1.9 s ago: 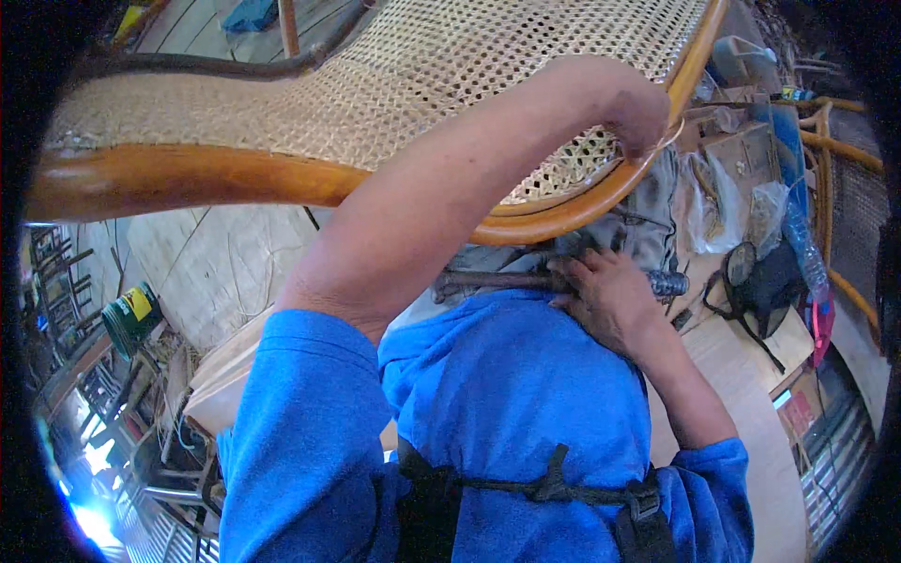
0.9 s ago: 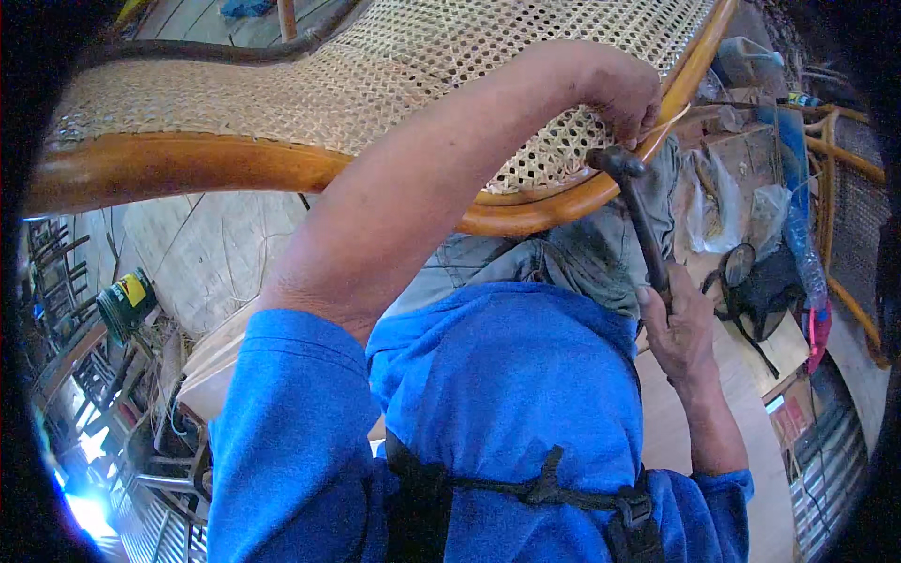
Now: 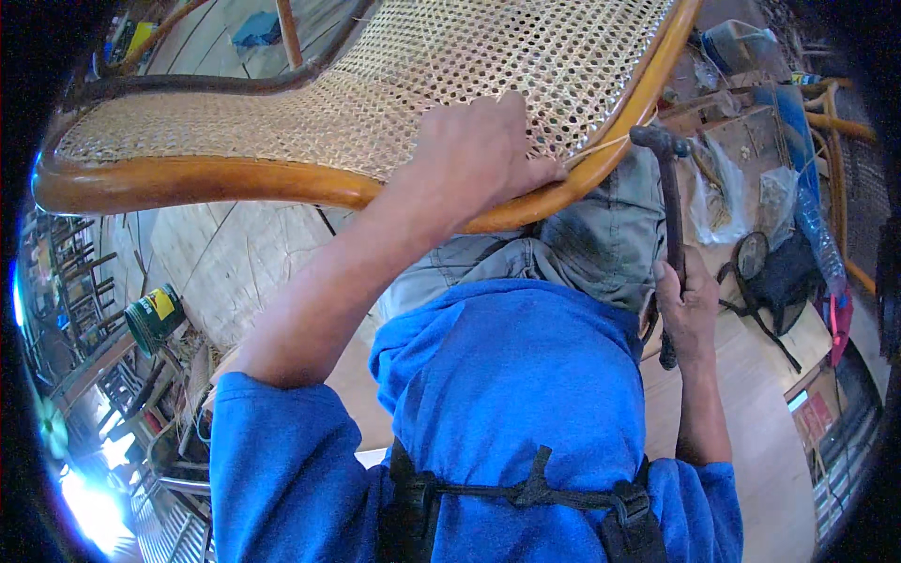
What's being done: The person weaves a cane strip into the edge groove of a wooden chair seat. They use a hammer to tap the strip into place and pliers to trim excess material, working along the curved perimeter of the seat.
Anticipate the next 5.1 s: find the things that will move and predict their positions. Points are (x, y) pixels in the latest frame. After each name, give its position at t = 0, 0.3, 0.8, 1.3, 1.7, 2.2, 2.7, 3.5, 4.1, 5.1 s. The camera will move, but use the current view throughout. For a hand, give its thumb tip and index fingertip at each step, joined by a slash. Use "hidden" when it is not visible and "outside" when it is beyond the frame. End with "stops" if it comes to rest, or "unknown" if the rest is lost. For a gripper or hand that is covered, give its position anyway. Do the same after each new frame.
hammer with black wrapped grip: (673, 236) (663, 238) (552, 268) stops
thin cane strip: (608, 144) (586, 152) (648, 116) (648, 116) (648, 116) (648, 116) (648, 116) (632, 137) (636, 118) (643, 97)
bunch of small wooden pegs: hidden hidden (539, 132) (587, 146) (599, 163) (601, 159) (594, 175) hidden hidden hidden
left hand: (559, 167)/(497, 127) (526, 178)/(485, 141) (451, 29)/(575, 73) (471, 77)/(610, 89) (496, 93)/(621, 109) (552, 101)/(620, 104) (597, 142)/(615, 132) (601, 161)/(570, 156) (599, 148)/(596, 141) (597, 128)/(589, 119)
right hand: (658, 264)/(667, 254) (646, 270)/(658, 255) (595, 249)/(597, 226) (605, 168)/(612, 134) (629, 161)/(624, 140) (615, 178)/(622, 151) (635, 171)/(632, 166) (676, 169)/(674, 156) (606, 181)/(605, 165) (588, 165)/(574, 155)

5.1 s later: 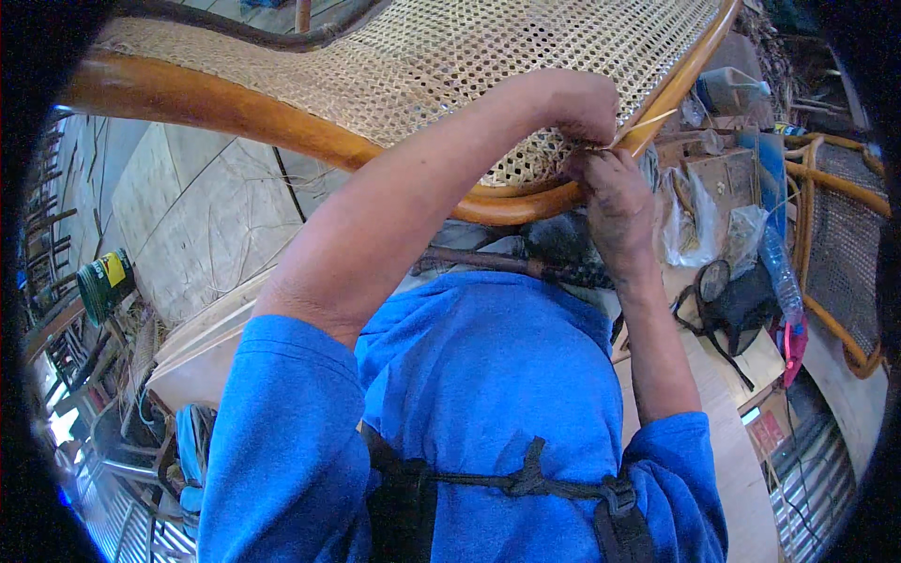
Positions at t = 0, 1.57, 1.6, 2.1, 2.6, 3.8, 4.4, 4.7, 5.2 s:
black-handled cutting pliers: hidden hidden hidden hidden hidden (643, 301) (657, 293) (661, 291) (649, 302)
thin cane strip: (643, 124) (645, 134) (645, 132) (651, 145) hidden (666, 156) stops
single small wooden peg: hidden hidden hidden hidden (654, 207) hidden (667, 264) (668, 272) (668, 282)
left hand: (597, 144)/(590, 135) (607, 147)/(604, 147) (607, 148)/(604, 147) (607, 145)/(598, 144) (649, 218)/(647, 205) (669, 247)/(665, 249) (671, 260)/(666, 252) (670, 271)/(667, 261) (668, 282)/(664, 275)
right hand: (588, 176)/(577, 164) (592, 180)/(583, 165) (592, 180)/(582, 165) (624, 173)/(617, 159) (658, 218)/(653, 209) (634, 317)/(640, 310) (645, 301)/(641, 297) (649, 305)/(645, 297) (664, 297)/(662, 285)

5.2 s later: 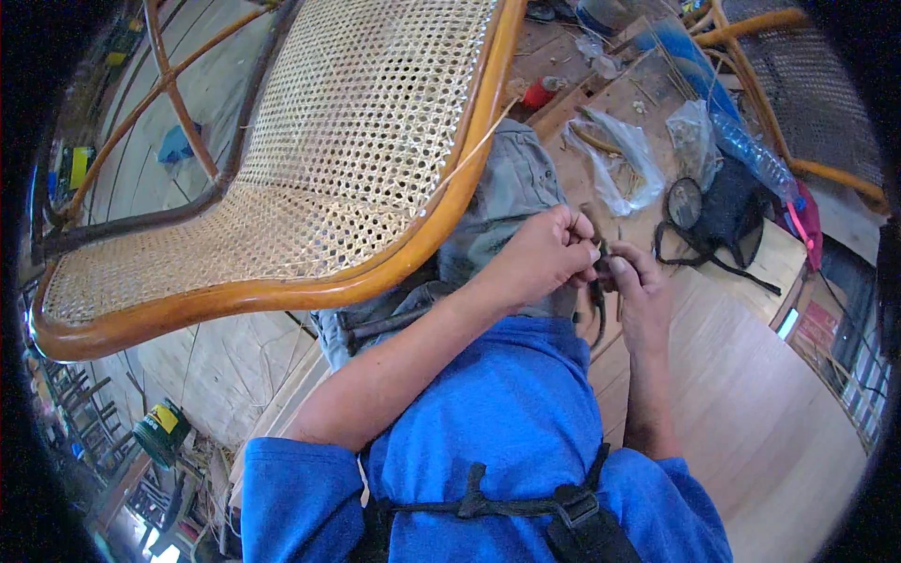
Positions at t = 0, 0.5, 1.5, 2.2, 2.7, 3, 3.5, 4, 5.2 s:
thin cane strip: (474, 151) (474, 151) (474, 151) (474, 151) (474, 151) (486, 138) (484, 125) (488, 118) (491, 114)
single small wooden peg: (598, 249) (610, 247) hidden hidden (547, 210) (503, 207) hidden hidden hidden
left hand: (597, 250)/(591, 244) (595, 264)/(590, 262) (576, 272)/(569, 241) (496, 177)/(482, 181) (491, 168)/(479, 171) (488, 168)/(461, 164) (482, 154)/(476, 142) (498, 154)/(485, 141) (500, 151)/(487, 135)
right hand: (613, 261)/(610, 248) (629, 239)/(619, 234) (605, 267)/(590, 265) (549, 228)/(539, 228) (562, 217)/(550, 201) (510, 213)/(502, 199) (461, 198)/(447, 190) (455, 195)/(447, 184) (458, 191)/(450, 178)

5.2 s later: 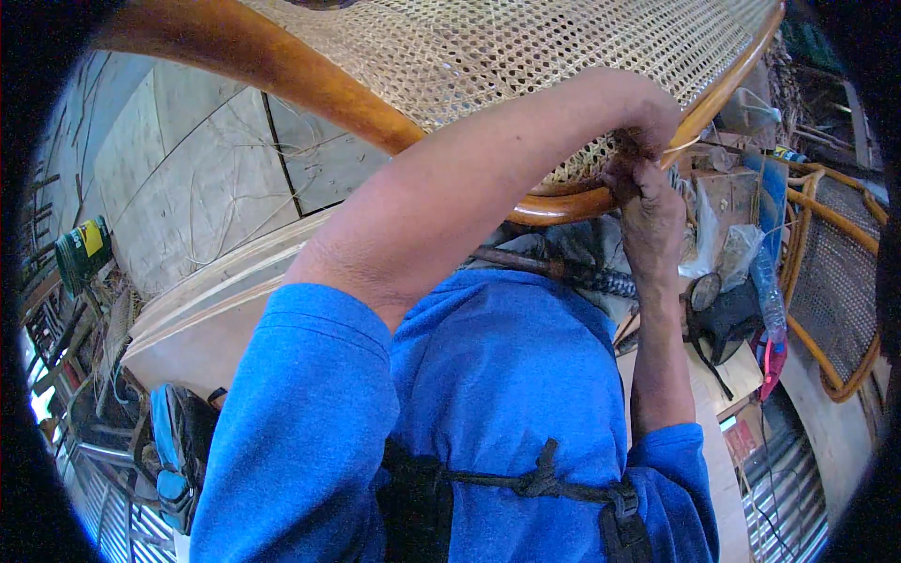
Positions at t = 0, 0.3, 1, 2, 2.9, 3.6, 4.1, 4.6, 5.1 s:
thin cane strip: (679, 146) (677, 148) (685, 167) (682, 156) (682, 155) (690, 164) stops
left hand: (647, 169)/(639, 147) (645, 163)/(638, 147) (655, 170)/(649, 164) (651, 156)/(644, 158) (648, 157)/(640, 155) (658, 168)/(651, 166) (659, 168)/(652, 164) (663, 164)/(659, 163) (657, 165)/(649, 161)
right hand: (615, 178)/(617, 163) (610, 178)/(611, 166) (612, 181)/(614, 166) (614, 178)/(612, 162) (615, 181)/(611, 167) (614, 192)/(608, 167) (623, 194)/(613, 168) (622, 190)/(618, 173) (613, 183)/(613, 166)

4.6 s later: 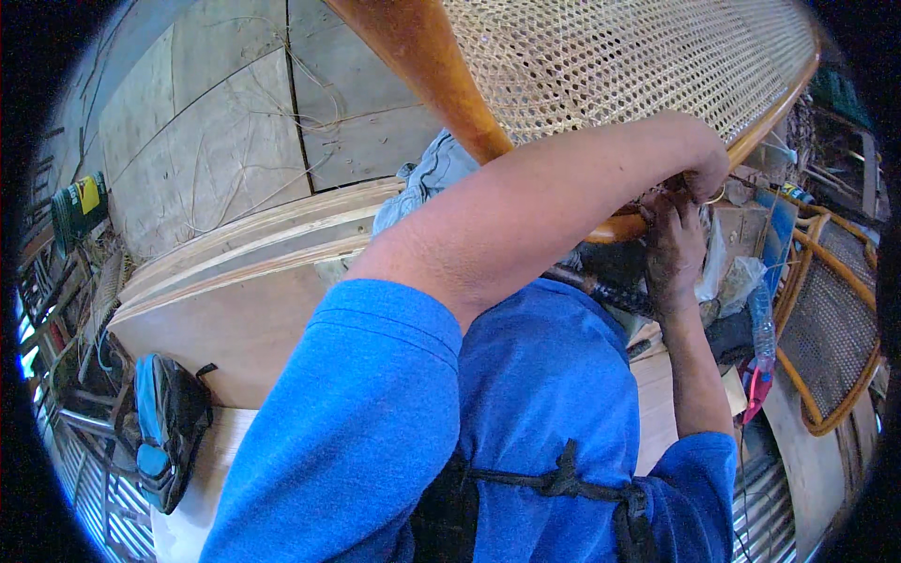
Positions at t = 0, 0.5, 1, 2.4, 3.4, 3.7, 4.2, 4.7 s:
thin cane strip: (715, 197) (713, 193) hidden (696, 207) (682, 188) hidden hidden hidden
left hand: (689, 194)/(684, 191) (683, 193)/(676, 188) (629, 190)/(612, 181) (653, 248)/(647, 236) (571, 269)/(569, 255) stops
right hand: (653, 215)/(652, 198) (646, 206)/(648, 191) (650, 205)/(642, 189) (667, 240)/(657, 236) (659, 215)/(658, 205) (651, 208)/(650, 197) stops

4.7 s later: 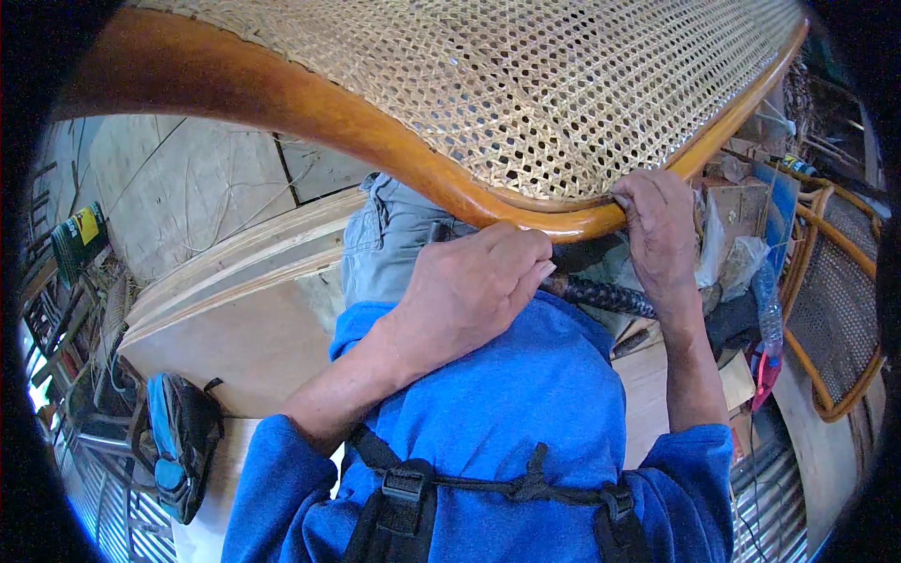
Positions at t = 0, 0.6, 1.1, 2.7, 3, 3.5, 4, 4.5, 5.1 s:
left hand: (537, 270)/(535, 261) (540, 271)/(537, 258) (539, 266)/(538, 254) (537, 263)/(537, 249) (541, 264)/(540, 252) (541, 265)/(536, 250) (561, 272)/(565, 256) (577, 132)/(667, 206) (597, 155)/(655, 216)
right hand: (628, 201)/(623, 188) (629, 214)/(620, 185) (622, 215)/(615, 186) (625, 201)/(621, 189) (630, 209)/(616, 187) (634, 203)/(621, 185) (754, 175)/(752, 171) (698, 255)/(699, 243) (615, 261)/(622, 241)

